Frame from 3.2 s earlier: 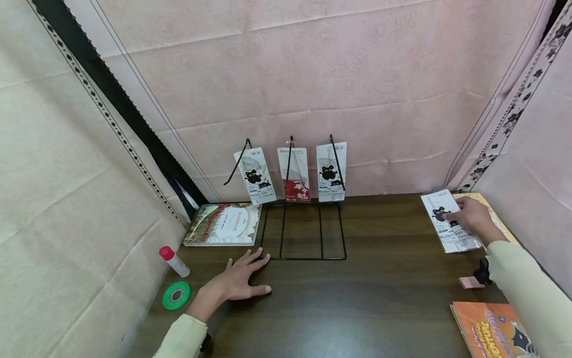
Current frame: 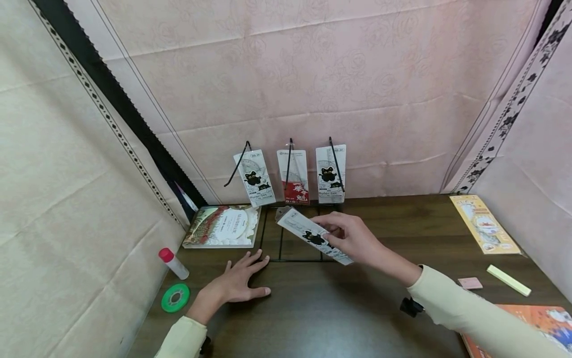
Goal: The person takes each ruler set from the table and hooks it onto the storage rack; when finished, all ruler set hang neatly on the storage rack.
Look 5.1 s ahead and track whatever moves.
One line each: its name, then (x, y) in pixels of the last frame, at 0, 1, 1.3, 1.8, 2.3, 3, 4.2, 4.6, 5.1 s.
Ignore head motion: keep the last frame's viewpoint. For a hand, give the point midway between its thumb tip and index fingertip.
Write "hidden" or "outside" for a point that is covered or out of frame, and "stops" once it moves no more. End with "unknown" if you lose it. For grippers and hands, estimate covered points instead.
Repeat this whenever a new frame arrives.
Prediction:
white ruler set with black cat print: (316, 237) (270, 229) (260, 222) (262, 213) (264, 207) (261, 197) (259, 189) (253, 185) (253, 185)
right hand: (315, 229) (271, 221) (264, 216) (264, 204) (264, 198) (262, 188) (263, 185) (269, 187) (302, 190)

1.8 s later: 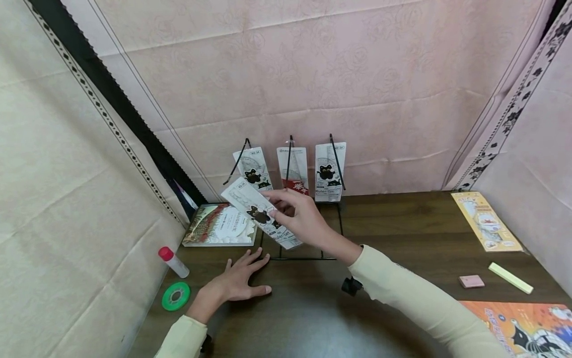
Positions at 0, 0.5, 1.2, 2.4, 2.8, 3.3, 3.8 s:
white ruler set with black cat print: (262, 213) (264, 207) (261, 196) (259, 188) (252, 184) stops
right hand: (264, 203) (264, 197) (261, 186) (263, 183) (269, 185) (302, 188) (343, 188)

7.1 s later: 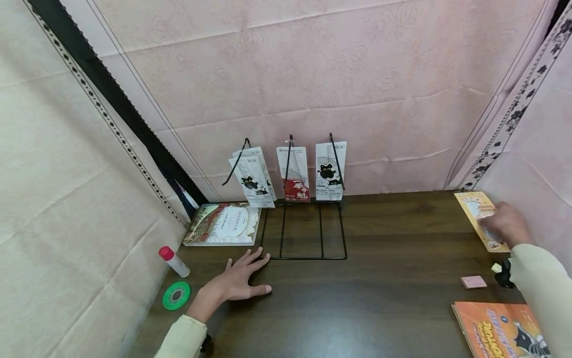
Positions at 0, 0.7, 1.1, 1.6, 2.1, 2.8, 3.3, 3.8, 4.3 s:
yellow ruler set: (484, 221) (483, 220) (475, 218) (468, 216) (448, 207) (399, 204) (367, 212) (335, 212) (317, 211)
right hand: (487, 216) (485, 213) (483, 208) (475, 203) (455, 194) (405, 196) (374, 205) (346, 208) (332, 208)

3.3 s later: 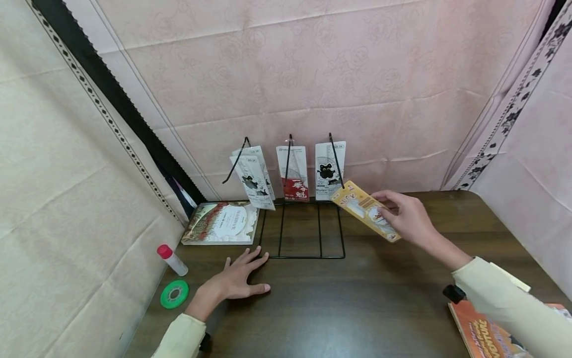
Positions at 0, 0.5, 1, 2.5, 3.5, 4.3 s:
yellow ruler set: (366, 211) (335, 211) (318, 209) (310, 197) (301, 185) hidden
right hand: (373, 204) (345, 207) (332, 207) (318, 190) (308, 180) unknown

